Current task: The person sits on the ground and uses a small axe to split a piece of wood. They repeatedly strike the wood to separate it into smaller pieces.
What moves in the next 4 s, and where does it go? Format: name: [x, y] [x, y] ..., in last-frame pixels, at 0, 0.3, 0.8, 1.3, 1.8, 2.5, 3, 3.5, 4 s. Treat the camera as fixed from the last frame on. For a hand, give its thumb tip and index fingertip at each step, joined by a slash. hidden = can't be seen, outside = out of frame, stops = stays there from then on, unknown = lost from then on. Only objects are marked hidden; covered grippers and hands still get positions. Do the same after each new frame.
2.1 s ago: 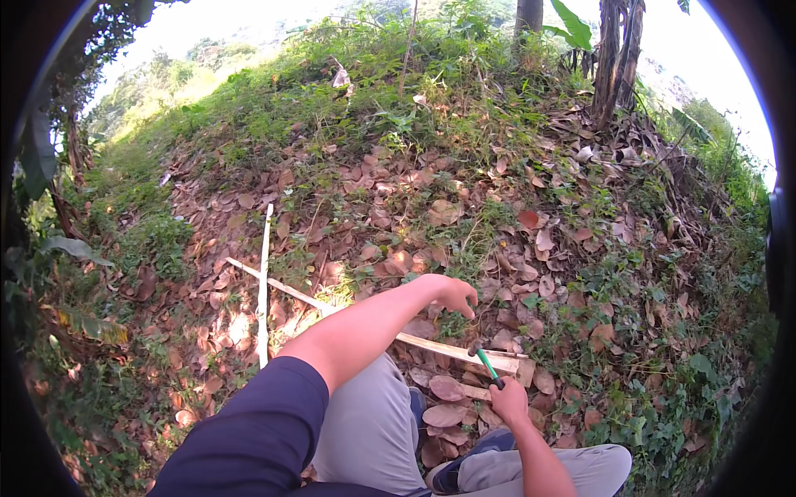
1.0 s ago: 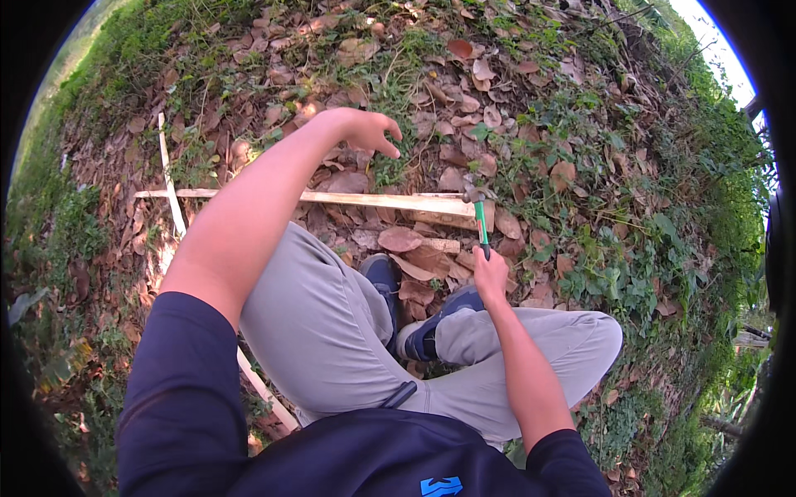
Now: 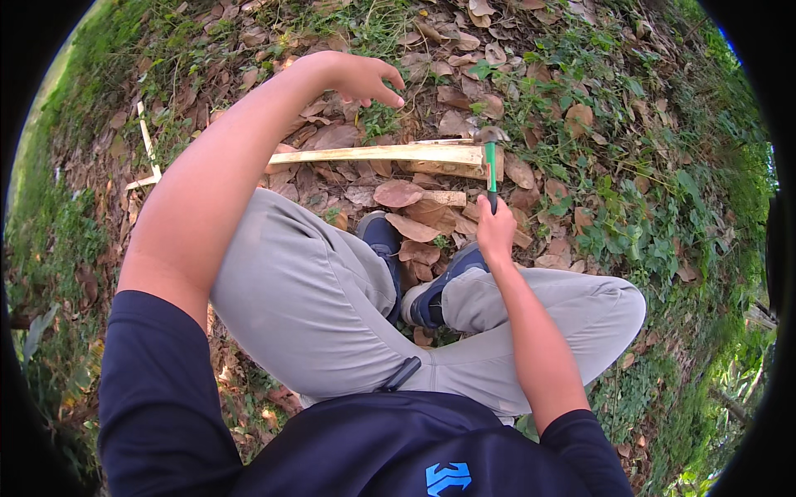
green-handled claw hammer: [491, 166] [486, 176] [498, 169] [506, 167] [506, 156] [482, 174] [490, 175] [507, 168] [500, 169]

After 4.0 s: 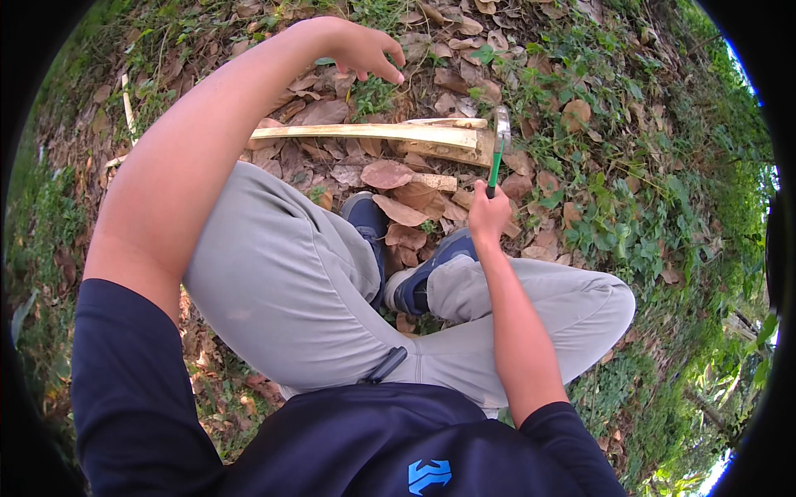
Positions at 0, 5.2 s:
left hand: [399, 83]/[397, 59] [274, 277]/[264, 276]
right hand: [481, 181]/[479, 194] [473, 196]/[476, 199]

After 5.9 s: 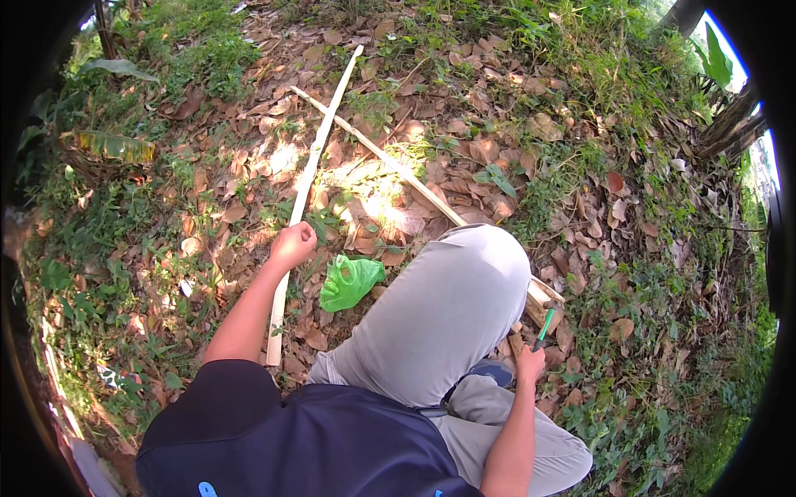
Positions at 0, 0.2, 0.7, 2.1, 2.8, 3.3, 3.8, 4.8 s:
green-handled claw hammer: [545, 327] [546, 327] [549, 320] [545, 327] [544, 327] [574, 321] [690, 355] [590, 295]
small metal nail: hidden [344, 212] [422, 228] hidden hidden hidden hidden [542, 295]
left hand: [316, 241]/[311, 241] [347, 229]/[340, 229] [424, 234]/[424, 231] [298, 289]/[287, 285] [304, 292]/[295, 289] [307, 228]/[303, 236] [444, 102]/[448, 92] [539, 294]/[539, 292]
right hand: [528, 345]/[532, 349] [529, 347]/[532, 352] [535, 344]/[535, 347] [528, 346]/[531, 346] [526, 348]/[530, 348] [553, 339]/[554, 338] [662, 396]/[663, 390] [584, 323]/[587, 320]

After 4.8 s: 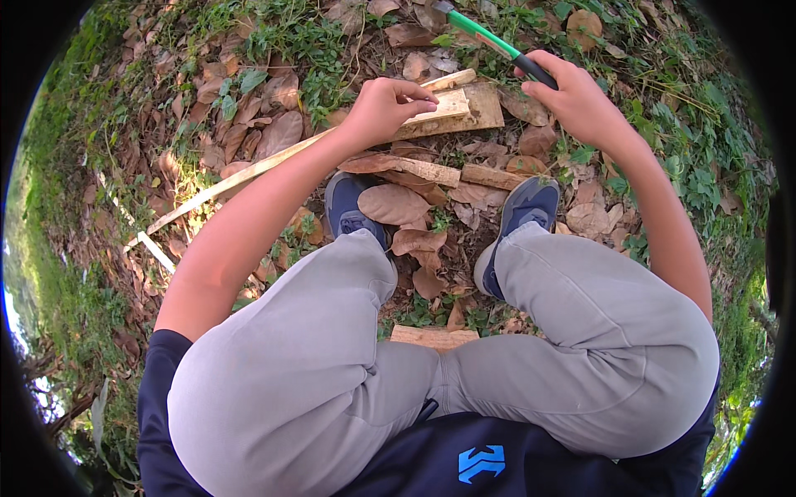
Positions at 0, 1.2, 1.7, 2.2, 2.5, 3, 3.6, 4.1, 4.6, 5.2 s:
green-handled claw hammer: [489, 40] [524, 112] [516, 100] [512, 104] [510, 107] [518, 127] [490, 114] [500, 110] [493, 119] [486, 133]
small metal nail: [437, 103] [450, 94] [452, 97] [451, 97] [452, 100] [452, 95] [454, 99] stops
left hand: [430, 107]/[430, 103] [445, 96]/[447, 89] [446, 100]/[447, 94] [446, 99]/[447, 95] [449, 102]/[447, 94] [449, 97]/[448, 88] [453, 103]/[448, 93] [452, 102]/[448, 94] stops
right hand: [527, 85]/[527, 74] [562, 175]/[567, 173] [553, 158]/[553, 152] [551, 161]/[549, 154] [547, 164]/[546, 157] [539, 191]/[538, 183] [510, 155]/[517, 167] [513, 157]/[515, 169] [506, 162]/[509, 174] [506, 170]/[513, 182]

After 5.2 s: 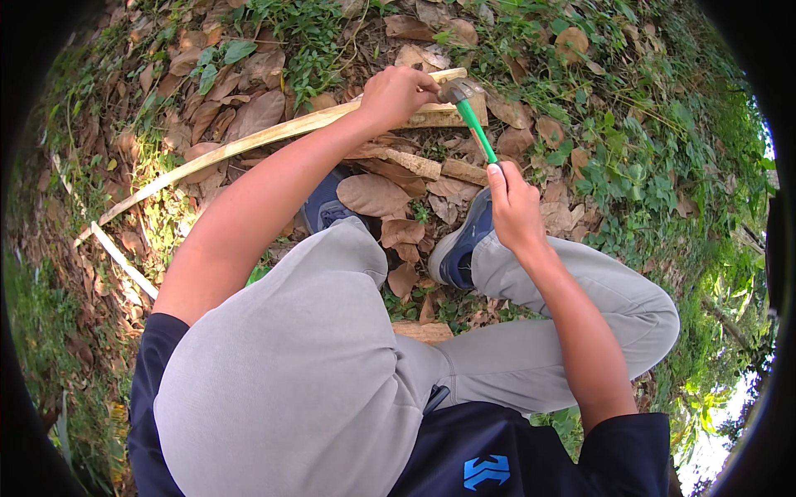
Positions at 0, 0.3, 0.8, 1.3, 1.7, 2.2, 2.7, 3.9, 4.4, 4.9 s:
green-handled claw hammer: [476, 129] [486, 118] [478, 129] [482, 123] [476, 124] [486, 115] [498, 106] [483, 120] [476, 115] [494, 99]
left hand: [439, 100]/[432, 92] [439, 99]/[434, 92] [436, 99]/[433, 93] [442, 101]/[435, 92] [406, 108]/[410, 75] [401, 114]/[399, 93] stops
right hand: [494, 166]/[497, 177] [498, 159]/[498, 174] [493, 165]/[494, 180] [496, 161]/[497, 176] [495, 163]/[495, 175] [501, 157]/[501, 172] [508, 154]/[502, 171] [497, 161]/[497, 181] [486, 160]/[490, 175] [501, 147]/[502, 167]

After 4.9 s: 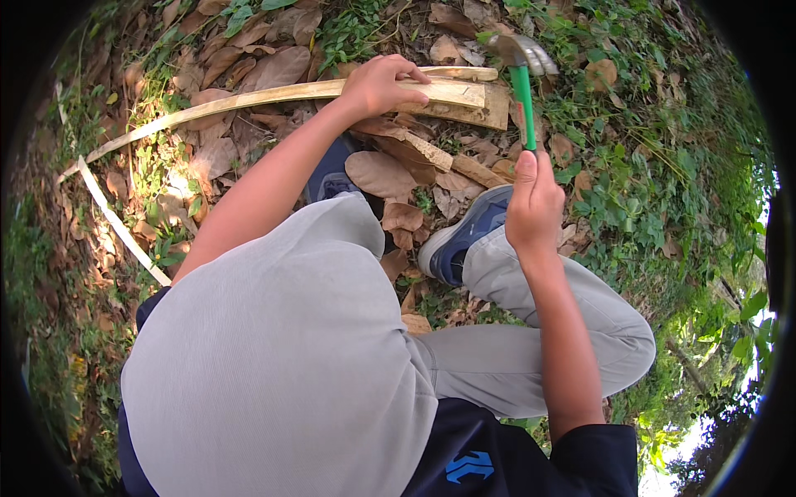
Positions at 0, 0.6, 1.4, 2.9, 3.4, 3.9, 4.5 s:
green-handled claw hammer: [525, 107] [496, 122] [493, 125] [520, 103] [517, 107] [499, 121] [531, 104]
left hand: [424, 99]/[420, 81] [424, 100]/[419, 81] [423, 102]/[419, 83] [421, 99]/[406, 90] stops
right hand: [523, 153]/[516, 173] [507, 160]/[508, 176] [503, 159]/[501, 182] [522, 154]/[511, 174] [519, 154]/[511, 171] [516, 157]/[508, 179] [530, 151]/[520, 173]

